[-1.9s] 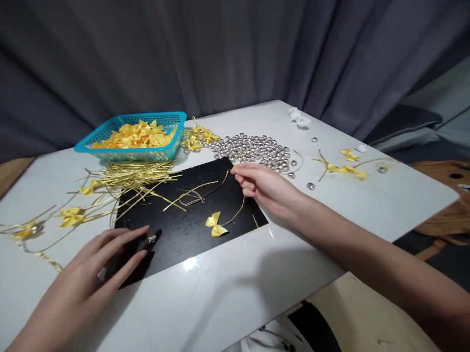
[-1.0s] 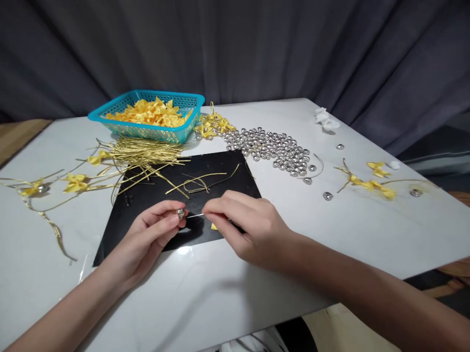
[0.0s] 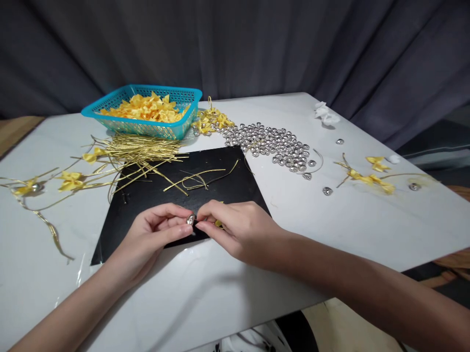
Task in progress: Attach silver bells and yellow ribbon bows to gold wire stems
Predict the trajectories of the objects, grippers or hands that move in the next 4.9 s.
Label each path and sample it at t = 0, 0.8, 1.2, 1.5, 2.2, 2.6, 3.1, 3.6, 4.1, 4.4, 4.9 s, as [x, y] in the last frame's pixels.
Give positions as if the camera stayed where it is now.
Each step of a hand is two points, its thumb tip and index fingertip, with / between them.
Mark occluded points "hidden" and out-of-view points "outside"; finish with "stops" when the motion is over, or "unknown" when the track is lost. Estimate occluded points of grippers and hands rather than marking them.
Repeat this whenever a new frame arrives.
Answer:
yellow ribbon bow: [219, 223] [219, 223] [219, 223] [219, 223] [219, 223] [219, 223] [210, 221] [199, 210] [190, 208] [204, 210] [209, 216]
silver bell: [191, 221] [188, 216] [193, 221] [195, 217] [198, 213] [214, 231] [215, 217] [215, 205] [201, 212] [208, 221] [215, 229]
thin sewing needle: [197, 216] [196, 217] hidden hidden hidden hidden [386, 38] [313, 89] hidden hidden hidden
gold wire stem: hidden hidden hidden hidden hidden [234, 206] [245, 192] [240, 191] [234, 191] [226, 205] [238, 214]
left hand: [197, 226]/[188, 215] [192, 219]/[186, 210] [197, 224]/[190, 215] [196, 222]/[191, 217] [193, 209]/[194, 211] [200, 197]/[203, 200] [227, 220]/[230, 220] [205, 199]/[219, 195] [196, 198]/[209, 194] [207, 210]/[212, 196] [221, 223]/[226, 222]
right hand: [198, 226]/[197, 224] [207, 220]/[203, 229] [204, 226]/[188, 218] [202, 219]/[192, 211] [198, 219]/[191, 213] [206, 202]/[205, 206] [339, 78]/[350, 84] [304, 96]/[299, 117] unknown

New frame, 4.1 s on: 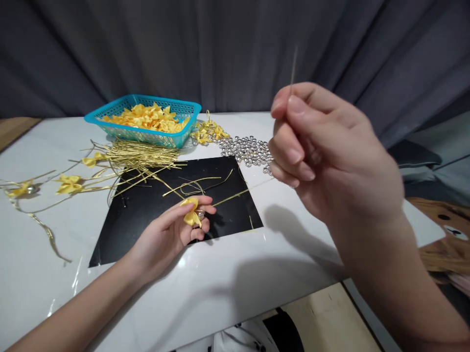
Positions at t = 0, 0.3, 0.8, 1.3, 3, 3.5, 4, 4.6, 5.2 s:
yellow ribbon bow: [192, 211] [203, 213] [207, 218] [213, 229] [211, 233] [207, 234] [206, 236] [210, 218] [208, 219]
silver bell: [201, 215] [205, 223] [212, 231] [218, 238] hidden hidden hidden [215, 236] [215, 238]
thin sewing needle: [294, 66] [330, 56] hidden hidden hidden hidden hidden hidden hidden
gold wire stem: [231, 197] [224, 208] [233, 216] hidden hidden hidden hidden [213, 229] [223, 235]
left hand: [196, 202]/[208, 199] [206, 213]/[210, 201] [218, 225]/[222, 225] [217, 239]/[224, 235] unknown
right hand: [283, 99]/[282, 112] [312, 102]/[294, 122] [247, 186]/[239, 182] [232, 219]/[224, 234] [230, 228]/[222, 234] [225, 232]/[227, 244] [222, 242]/[221, 248] [223, 224]/[219, 227] [228, 216]/[218, 222]

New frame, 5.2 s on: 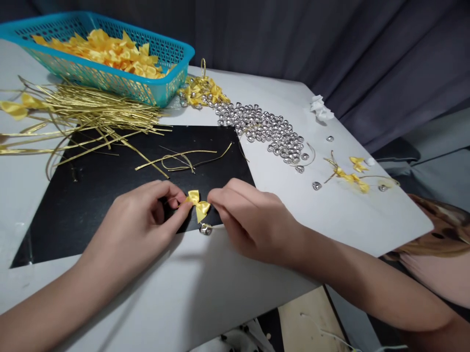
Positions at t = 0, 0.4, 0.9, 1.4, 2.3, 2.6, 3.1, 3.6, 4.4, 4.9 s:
yellow ribbon bow: [198, 204] [201, 216] [204, 210] [198, 206] [198, 208] [196, 207] [197, 205] [197, 206] [195, 192] [201, 201]
silver bell: [206, 230] [207, 240] [208, 237] [208, 235] [207, 237] [207, 236] [207, 234] [207, 233] [203, 229] [202, 229]
gold wire stem: [216, 226] [211, 225] [204, 223] [201, 220] [202, 221] [202, 221] [200, 220] [200, 220] [199, 215] [199, 216]
left hand: [193, 203]/[184, 207] [202, 211]/[204, 200] [201, 204]/[199, 211] [201, 207]/[200, 207] [201, 207]/[199, 205] [200, 206]/[199, 207] [201, 204]/[197, 198] [201, 205]/[194, 203] [181, 211]/[184, 217] [170, 255]/[182, 219]
right hand: [225, 203]/[210, 209] [230, 186]/[221, 190] [230, 185]/[223, 191] [220, 205]/[208, 207] [217, 204]/[205, 205] [215, 210]/[203, 208] [218, 208]/[207, 205] [218, 209]/[208, 209] [208, 205]/[201, 206] [208, 216]/[201, 229]

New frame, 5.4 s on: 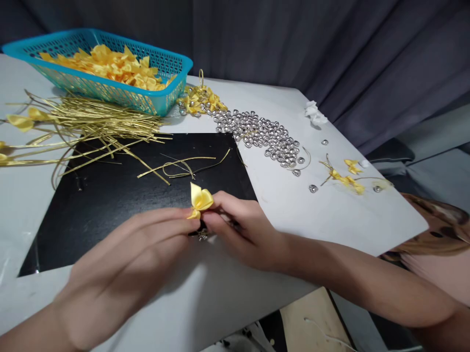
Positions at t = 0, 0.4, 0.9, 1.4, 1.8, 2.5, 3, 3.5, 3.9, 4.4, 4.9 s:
yellow ribbon bow: [200, 201] [199, 198] [204, 209] [200, 209] [199, 215] [199, 216] [199, 217] [198, 220] [195, 221] [192, 221] [194, 218]
gold wire stem: [201, 223] [202, 224] [205, 224] [208, 224] [227, 208] [226, 204] [226, 205] [222, 211] [219, 212] [215, 215] [219, 211]
left hand: [174, 253]/[192, 232] [183, 215]/[194, 207] [205, 213]/[202, 208] [204, 211]/[193, 236] [204, 214]/[185, 246] [204, 213]/[193, 237] [203, 213]/[194, 237] [206, 220]/[200, 242] [209, 221]/[204, 205] [211, 228]/[207, 208] [212, 221]/[215, 217]
right hand: [206, 216]/[203, 225] [214, 208]/[202, 210] [211, 213]/[197, 211] [217, 213]/[209, 218] [214, 211]/[203, 220] [214, 206]/[204, 215] [214, 207]/[203, 216] [208, 214]/[204, 227] [206, 214]/[199, 224] stops

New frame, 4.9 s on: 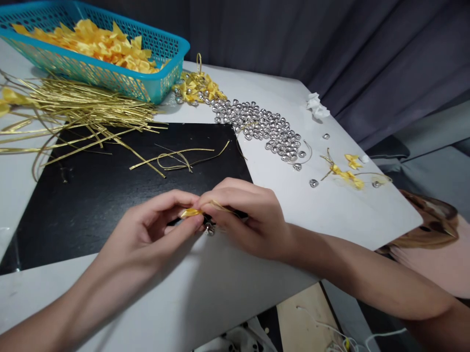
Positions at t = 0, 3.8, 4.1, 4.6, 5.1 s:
yellow ribbon bow: [191, 212] [184, 218] [186, 217] [190, 214] [191, 213]
gold wire stem: [218, 205] hidden hidden [220, 242] hidden
left hand: [210, 216]/[213, 211] [148, 248]/[201, 245] unknown
right hand: [206, 210]/[196, 217] [222, 229]/[189, 236] [213, 216]/[195, 219] [225, 224]/[200, 234] [207, 227]/[199, 231]

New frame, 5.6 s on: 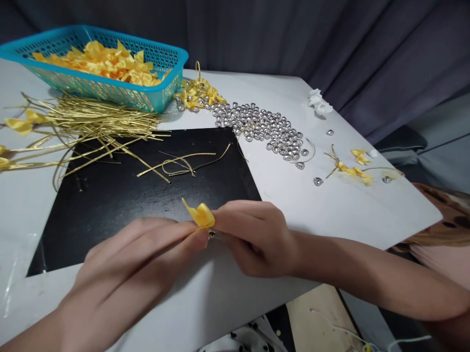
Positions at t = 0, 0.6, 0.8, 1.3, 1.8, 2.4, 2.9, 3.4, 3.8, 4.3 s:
yellow ribbon bow: [201, 216] [201, 207] [203, 209] [198, 204] [209, 208] [203, 218] [213, 218] [196, 201] [200, 205] [203, 214]
thin sewing needle: hidden hidden hidden hidden hidden hidden hidden [187, 179] [197, 179] [205, 187]
left hand: [160, 246]/[206, 232] [163, 247]/[203, 226] [165, 250]/[204, 231] [183, 227]/[206, 221] [190, 232]/[211, 225] [186, 238]/[214, 232] [203, 248]/[222, 242] [182, 210]/[190, 209] [183, 213]/[195, 214] [194, 215]/[205, 214]
right hand: [223, 227]/[204, 237] [211, 223]/[206, 240] [212, 225]/[203, 244] [207, 208]/[204, 206] [218, 199]/[217, 213] [207, 216]/[216, 234] [213, 207]/[221, 229] [200, 216]/[201, 223] [207, 199]/[202, 195] [201, 201]/[205, 207]

